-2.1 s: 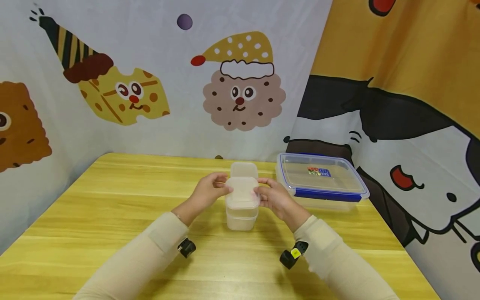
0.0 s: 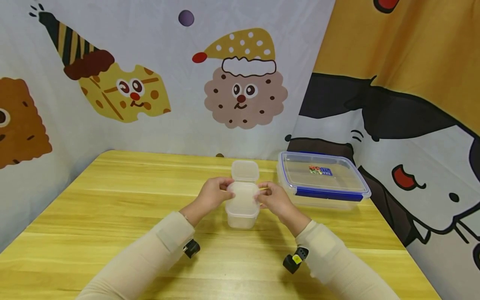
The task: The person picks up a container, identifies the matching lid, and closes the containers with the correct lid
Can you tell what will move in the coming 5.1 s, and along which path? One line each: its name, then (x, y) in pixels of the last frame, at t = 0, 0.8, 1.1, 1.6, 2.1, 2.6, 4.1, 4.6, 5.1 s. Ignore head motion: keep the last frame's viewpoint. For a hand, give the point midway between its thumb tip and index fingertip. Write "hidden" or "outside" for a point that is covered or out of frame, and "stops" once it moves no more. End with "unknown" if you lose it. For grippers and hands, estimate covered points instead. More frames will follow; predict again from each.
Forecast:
left hand: (236, 189) (235, 189) (235, 190) (235, 191) (235, 192) (235, 193) (237, 201) (239, 201) (235, 194)
right hand: (257, 194) (257, 195) (257, 195) (256, 196) (256, 197) (257, 197) (255, 206) (255, 206) (260, 196)

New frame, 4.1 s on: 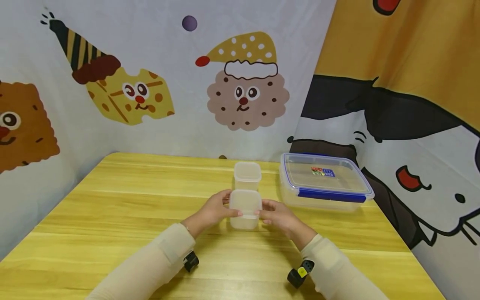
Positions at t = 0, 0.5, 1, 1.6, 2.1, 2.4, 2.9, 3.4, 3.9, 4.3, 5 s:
left hand: (240, 202) (241, 202) (238, 194) (237, 191) (238, 192) (238, 192) (236, 192) (234, 199) (235, 207) (235, 211) (235, 213)
right hand: (257, 207) (257, 207) (262, 197) (258, 196) (258, 197) (257, 197) (259, 197) (260, 204) (261, 209) (261, 212) (260, 213)

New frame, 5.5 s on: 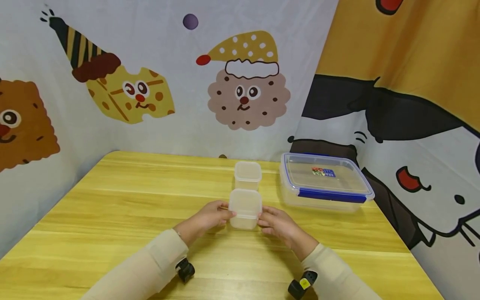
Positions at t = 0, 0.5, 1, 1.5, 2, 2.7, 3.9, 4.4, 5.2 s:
small translucent square lid: (245, 202) (241, 197) (234, 192) (227, 188) (220, 183) (210, 177) (200, 171) (198, 169) (197, 166)
small translucent plastic container: (245, 215) (240, 210) (234, 206) (226, 201) (220, 197) (210, 191) (201, 184) (198, 182) (197, 179)
left hand: (234, 212) (228, 206) (221, 202) (215, 196) (208, 192) (197, 185) (188, 178) (186, 175) (186, 173)
right hand: (260, 212) (256, 206) (248, 201) (241, 196) (234, 192) (224, 185) (213, 179) (211, 176) (209, 173)

